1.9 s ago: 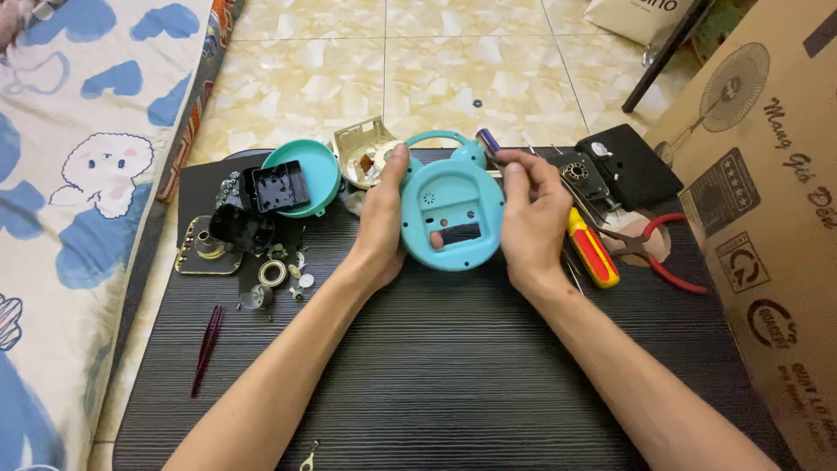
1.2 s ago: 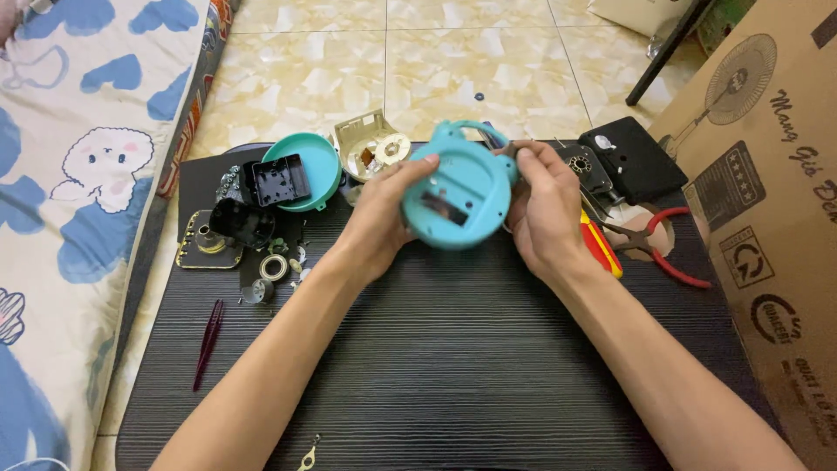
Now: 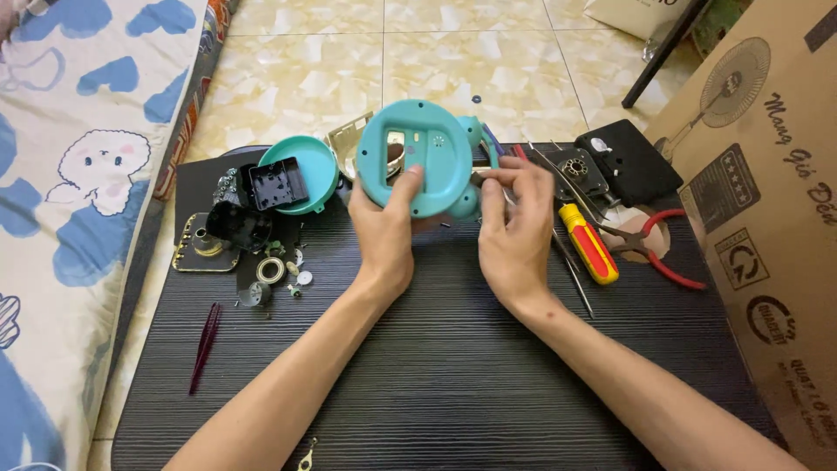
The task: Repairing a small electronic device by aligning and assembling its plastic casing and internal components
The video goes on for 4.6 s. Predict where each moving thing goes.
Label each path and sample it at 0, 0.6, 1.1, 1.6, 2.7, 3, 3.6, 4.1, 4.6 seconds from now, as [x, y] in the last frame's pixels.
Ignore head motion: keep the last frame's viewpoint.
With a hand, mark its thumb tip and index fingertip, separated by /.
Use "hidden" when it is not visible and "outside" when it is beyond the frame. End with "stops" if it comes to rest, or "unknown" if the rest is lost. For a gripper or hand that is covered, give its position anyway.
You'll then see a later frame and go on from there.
teal alarm clock casing with handle: [417, 160] [399, 174] [405, 170] stops
left hand: [426, 162]/[396, 150] [404, 166]/[388, 166] [420, 173]/[413, 152] [407, 174]/[392, 164] [410, 174]/[397, 163] [409, 172]/[398, 162] [404, 171]/[395, 165] [409, 173]/[397, 163] [411, 175]/[399, 170]
right hand: [491, 181]/[484, 176] [457, 203]/[451, 198] [462, 197]/[459, 189] [457, 206]/[452, 201] [442, 226]/[439, 223] [456, 219]/[447, 216] [459, 217]/[449, 213] [447, 221]/[435, 214] [461, 213]/[452, 204]

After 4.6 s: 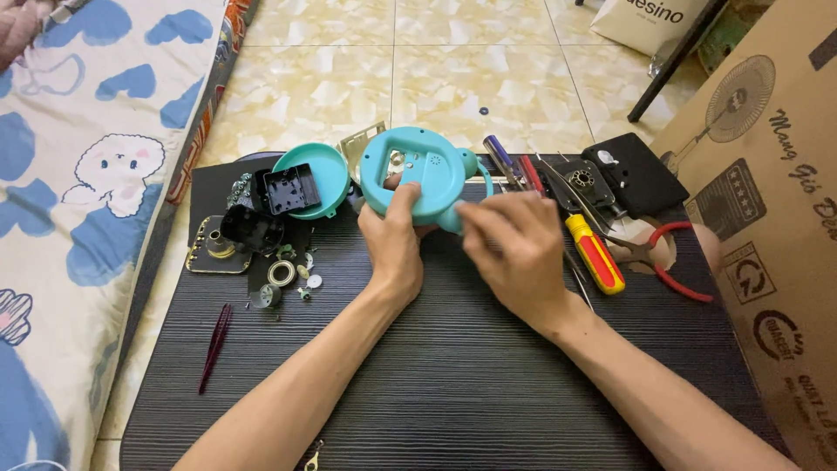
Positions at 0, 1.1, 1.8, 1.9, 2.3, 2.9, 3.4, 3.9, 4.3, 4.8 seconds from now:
right hand: [468, 219]/[459, 209] [457, 218]/[452, 212] [458, 222]/[448, 219] [464, 214]/[456, 209] [452, 232]/[442, 231] [461, 225]/[453, 226] [468, 215]/[459, 209] [457, 222]/[451, 214] [469, 209]/[467, 202] [468, 204]/[465, 199]

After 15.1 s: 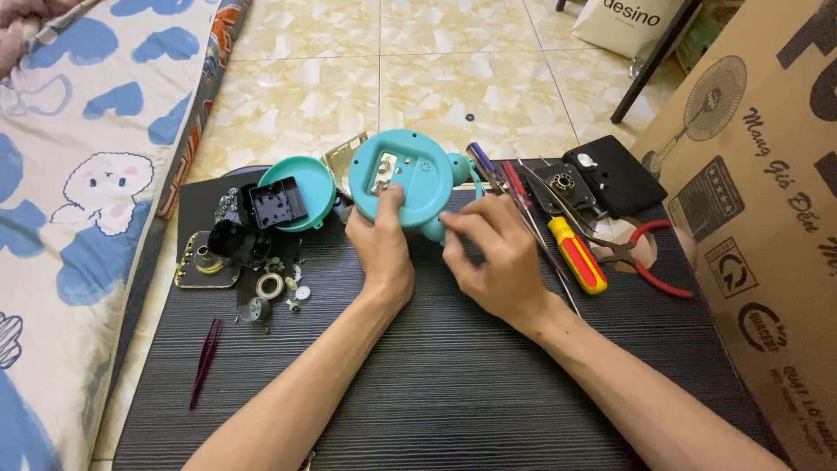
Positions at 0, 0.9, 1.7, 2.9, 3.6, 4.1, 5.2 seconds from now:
left hand: [404, 183]/[396, 187] [399, 185]/[390, 189] [395, 182]/[385, 188] [403, 178]/[394, 189] [395, 180]/[381, 187] [429, 185]/[404, 170] [386, 182]/[385, 192]
right hand: [449, 229]/[442, 220] [451, 227]/[441, 221] [450, 234]/[443, 229] [456, 238]/[443, 231] [470, 218]/[459, 212] [476, 208]/[459, 198] [436, 249]/[432, 242]

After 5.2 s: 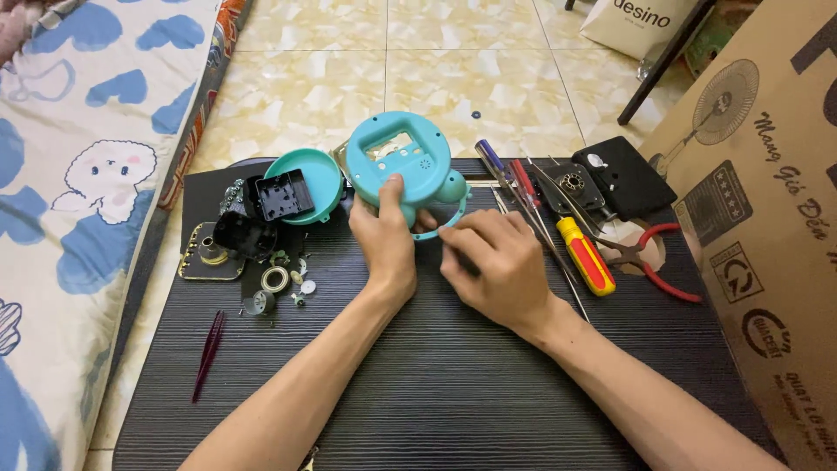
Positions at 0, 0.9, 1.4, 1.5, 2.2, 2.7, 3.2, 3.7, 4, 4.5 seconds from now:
teal alarm clock casing with handle: [402, 164] [402, 165] [413, 169] stops
left hand: [394, 173]/[392, 183] [391, 175]/[394, 188] [404, 177]/[404, 189] [400, 177]/[401, 186] [402, 178]/[402, 186] [406, 181]/[406, 189] [408, 180]/[408, 192] [408, 183]/[407, 191] [403, 178]/[406, 186] [400, 179]/[400, 184]
right hand: [443, 243]/[440, 236] [464, 226]/[453, 223] [469, 206]/[462, 200] [475, 208]/[468, 200] [473, 205]/[460, 195] [471, 207]/[459, 194] [474, 206]/[466, 196] [472, 211]/[460, 200] [472, 219]/[459, 205] [475, 212]/[464, 200]

